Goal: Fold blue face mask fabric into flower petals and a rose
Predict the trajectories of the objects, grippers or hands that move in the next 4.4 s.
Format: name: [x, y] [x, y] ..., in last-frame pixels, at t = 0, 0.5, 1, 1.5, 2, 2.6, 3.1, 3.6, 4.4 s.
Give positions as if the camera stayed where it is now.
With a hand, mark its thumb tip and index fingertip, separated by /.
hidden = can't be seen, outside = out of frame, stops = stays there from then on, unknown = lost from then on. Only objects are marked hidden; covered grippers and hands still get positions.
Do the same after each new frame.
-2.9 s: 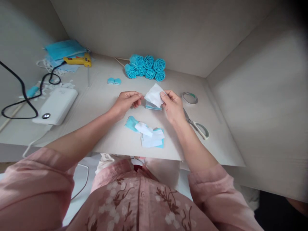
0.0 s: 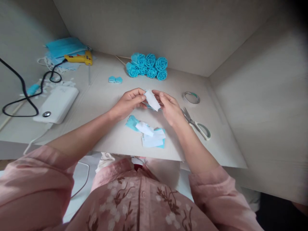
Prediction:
white mask fabric square: [153, 100] [155, 100] [155, 100] [153, 103] [151, 96] [170, 85] [160, 94] [154, 103] [154, 104]
stack of pale blue and white fabric rectangles: [150, 107] [150, 107] [150, 107] [150, 107] [150, 107] [150, 107] [150, 107] [150, 107] [157, 110]
left hand: [150, 96]/[146, 98] [151, 97]/[147, 101] [145, 88]/[148, 99] [150, 101]/[146, 104] [147, 95]/[142, 98] [151, 106]/[155, 101] [152, 122]/[159, 115] [152, 118]/[153, 116] [152, 112]/[154, 112]
right hand: [160, 91]/[151, 92] [157, 94]/[157, 97] [157, 93]/[158, 98] [155, 97]/[154, 99] [159, 92]/[156, 100] [176, 83]/[173, 89] [163, 95]/[164, 90] [157, 105]/[157, 97] [158, 106]/[158, 102]

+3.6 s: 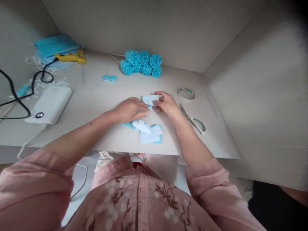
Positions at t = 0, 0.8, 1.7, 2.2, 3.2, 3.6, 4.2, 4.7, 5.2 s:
stack of pale blue and white fabric rectangles: [150, 106] [151, 105] [139, 95] [141, 97] [137, 95] [141, 97] [140, 98] [142, 102] [140, 99]
left hand: [148, 115]/[149, 113] [148, 109]/[150, 109] [143, 94]/[141, 95] [137, 82]/[149, 94] [143, 94]/[146, 91] [145, 99]/[148, 93] [146, 97]/[148, 94] [147, 96]/[149, 96] [146, 97]/[147, 93]
right hand: [153, 102]/[153, 94] [154, 103]/[154, 99] [151, 95]/[150, 91] stops

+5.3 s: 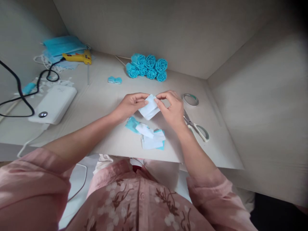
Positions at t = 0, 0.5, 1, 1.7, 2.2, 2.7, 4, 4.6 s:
stack of pale blue and white fabric rectangles: [149, 107] [144, 106] [147, 111] [148, 112] [149, 112] [152, 111] [148, 109] [145, 101]
left hand: [152, 102]/[153, 98] [145, 96]/[144, 100] [151, 101]/[149, 103] [153, 103]/[151, 105] [154, 104]/[151, 106] [154, 107]/[154, 104] [151, 102]/[148, 103] [144, 93]/[142, 96]
right hand: [156, 99]/[156, 100] [153, 104]/[152, 106] [153, 103]/[153, 104] [153, 102]/[153, 103] [153, 102]/[154, 104] [155, 100]/[155, 101] [156, 100]/[154, 99] [158, 98]/[157, 99]

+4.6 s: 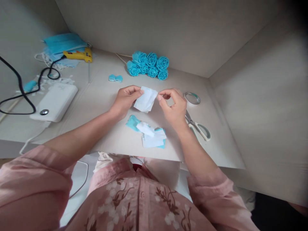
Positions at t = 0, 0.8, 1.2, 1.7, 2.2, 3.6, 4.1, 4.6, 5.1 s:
stack of pale blue and white fabric rectangles: [146, 99] [147, 102] [147, 104] [149, 109] [150, 104] [154, 96] [155, 98] [151, 99] [148, 99]
left hand: [145, 91]/[143, 94] [147, 92]/[143, 96] [149, 95]/[143, 100] [151, 103]/[149, 104] [150, 102]/[148, 102] [148, 97]/[146, 97] [149, 91]/[146, 96] [148, 95]/[144, 98] [150, 100]/[148, 92]
right hand: [159, 96]/[158, 98] [156, 98]/[157, 100] [158, 96]/[159, 96] [151, 101]/[151, 88] [153, 101]/[152, 88] [164, 93]/[159, 88] [161, 94]/[159, 94] [160, 95]/[157, 96] [158, 99]/[151, 96]

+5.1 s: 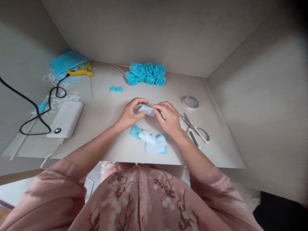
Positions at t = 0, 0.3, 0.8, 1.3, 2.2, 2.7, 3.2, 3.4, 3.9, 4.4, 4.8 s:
stack of pale blue and white fabric rectangles: [147, 110] [146, 111] [148, 111] [149, 111] [150, 110] [150, 112] [149, 113] [150, 113] [153, 109] [151, 112] [156, 116]
left hand: [148, 111]/[147, 104] [145, 108]/[143, 108] [144, 109]/[143, 107] [148, 110]/[148, 109] [147, 112]/[148, 115] [149, 113]/[146, 110] [144, 108]/[141, 98] [145, 108]/[141, 97] [139, 99]/[138, 99] [145, 111]/[145, 98] [142, 110]/[144, 96]
right hand: [156, 110]/[150, 108] [154, 112]/[149, 109] [154, 110]/[154, 111] [153, 111]/[152, 111] [154, 110]/[152, 110] [153, 109]/[152, 111] [153, 110]/[153, 111] [154, 108]/[154, 109] [158, 106]/[157, 106] [155, 108]/[155, 108] [157, 108]/[154, 109]

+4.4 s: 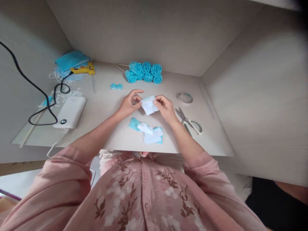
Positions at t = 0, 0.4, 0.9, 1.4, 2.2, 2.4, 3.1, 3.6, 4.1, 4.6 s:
stack of pale blue and white fabric rectangles: [149, 105] [154, 110] stops
blue mask fabric piece: [133, 124] [133, 124] [133, 124] [139, 119] [140, 102] [142, 118] [140, 123] stops
crumpled white and blue fabric piece: [145, 128] [145, 128] [145, 128] [149, 121] [157, 100] [161, 97] [148, 100] [144, 101] [148, 103] [146, 102]
left hand: [143, 104]/[143, 93] [141, 104]/[142, 91] [142, 103]/[145, 98] [149, 106]/[151, 109] [139, 100]/[141, 95] [146, 106]/[146, 112] [143, 100]/[143, 93] [140, 97]/[137, 91] [146, 103]/[143, 105] [146, 98]/[141, 104]
right hand: [153, 101]/[153, 103] [155, 103]/[152, 104] [146, 115]/[151, 118] [149, 119]/[151, 121] [159, 100]/[159, 104] [162, 97]/[162, 102] [157, 94]/[151, 103] [150, 97]/[151, 106] stops

